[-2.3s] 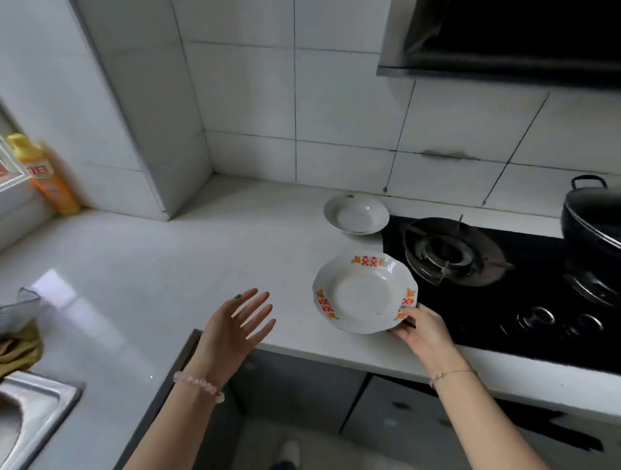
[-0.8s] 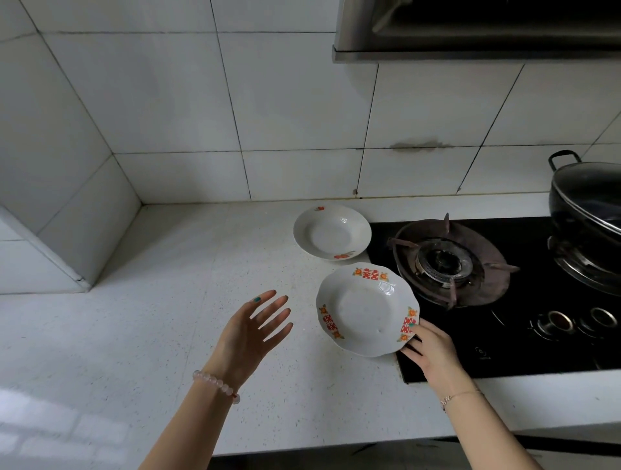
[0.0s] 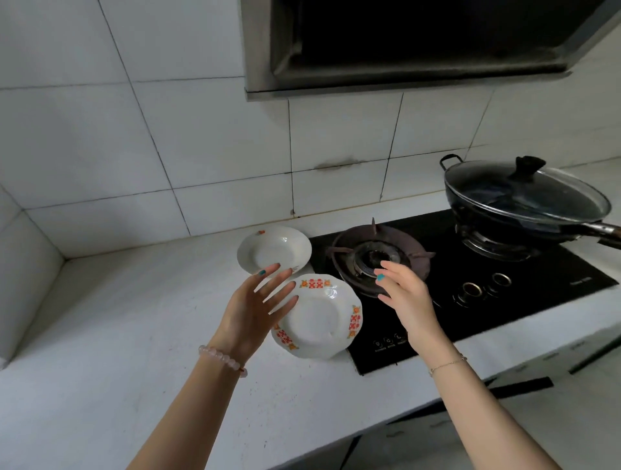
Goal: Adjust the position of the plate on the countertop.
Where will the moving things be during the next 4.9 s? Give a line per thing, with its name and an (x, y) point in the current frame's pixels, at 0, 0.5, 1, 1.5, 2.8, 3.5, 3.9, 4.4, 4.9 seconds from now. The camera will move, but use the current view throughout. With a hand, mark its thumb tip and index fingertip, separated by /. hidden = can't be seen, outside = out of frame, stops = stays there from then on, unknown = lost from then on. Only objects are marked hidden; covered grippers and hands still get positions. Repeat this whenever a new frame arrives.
scalloped white plate with blue flowers: hidden hidden hidden (536, 184) (536, 184) (536, 184) (536, 184) (531, 182) (520, 187)
left hand: (270, 274)/(282, 267) (319, 239)/(325, 233) (551, 280)/(534, 230) outside outside outside (600, 207)/(582, 191) (540, 182)/(532, 185) (524, 183)/(522, 183)
right hand: (380, 277)/(378, 261) (431, 260)/(433, 240) outside outside outside outside outside/(620, 171) (563, 179)/(552, 174) (552, 186)/(539, 188)

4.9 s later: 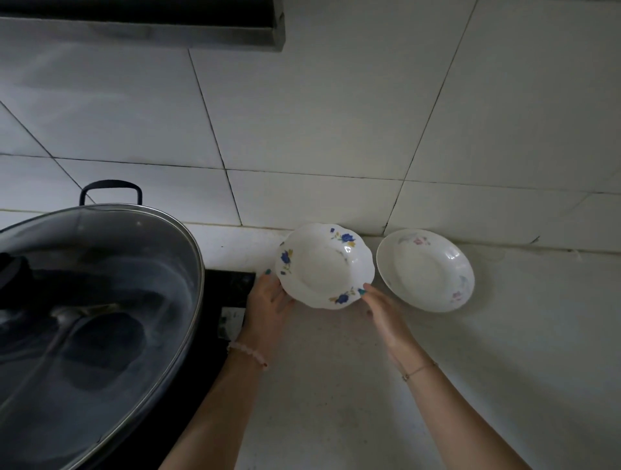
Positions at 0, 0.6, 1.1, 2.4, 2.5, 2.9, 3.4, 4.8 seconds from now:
left hand: (277, 271)/(289, 265) (292, 285)/(292, 274) (319, 353)/(293, 278) unknown
right hand: (360, 289)/(359, 279) (399, 298)/(406, 275) (449, 335)/(501, 272) unknown

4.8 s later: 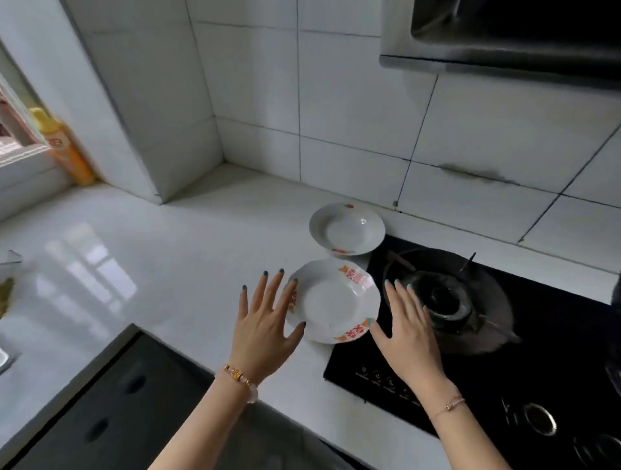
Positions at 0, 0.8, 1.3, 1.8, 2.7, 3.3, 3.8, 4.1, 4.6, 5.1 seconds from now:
scalloped white plate with red and orange pattern: (332, 300) (326, 298) (321, 295) (313, 294) (313, 293) (268, 282) (268, 282) (268, 282) (268, 282) hidden
left hand: (307, 318)/(294, 274) (285, 267)/(290, 270) (277, 264)/(283, 269) (268, 260)/(275, 265) (267, 261)/(275, 264) (279, 236)/(272, 197) (222, 226)/(203, 184) (141, 250)/(105, 209) outside outside
right hand: (368, 317)/(389, 280) (361, 305)/(370, 292) (363, 305)/(349, 305) (358, 313)/(347, 314) (355, 306)/(354, 296) (327, 249)/(353, 208) (260, 229)/(286, 187) (175, 230)/(193, 179) (1, 321)/outside outside

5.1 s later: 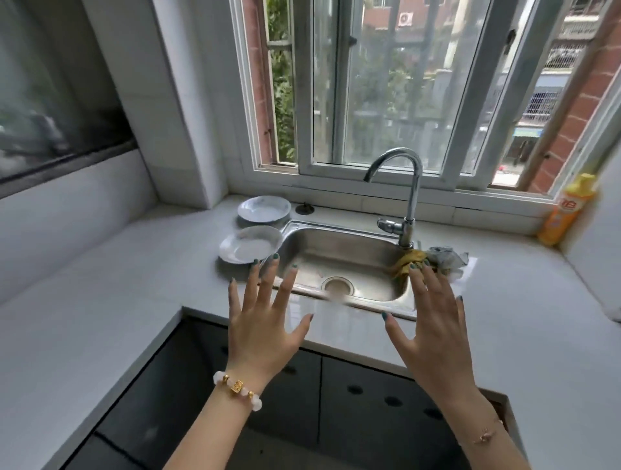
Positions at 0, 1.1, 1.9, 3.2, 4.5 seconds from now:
round white plate with pink and blue flowers: (250, 245) (250, 245) (249, 243) (242, 247) (233, 243)
left hand: (310, 319)/(292, 265) (217, 262)/(206, 231) (219, 248)/(211, 227) (209, 238)/(201, 217) (214, 239)/(207, 216)
right hand: (383, 315)/(409, 269) (274, 243)/(285, 219) (277, 238)/(280, 237) (272, 251)/(266, 248) (260, 250)/(259, 247)

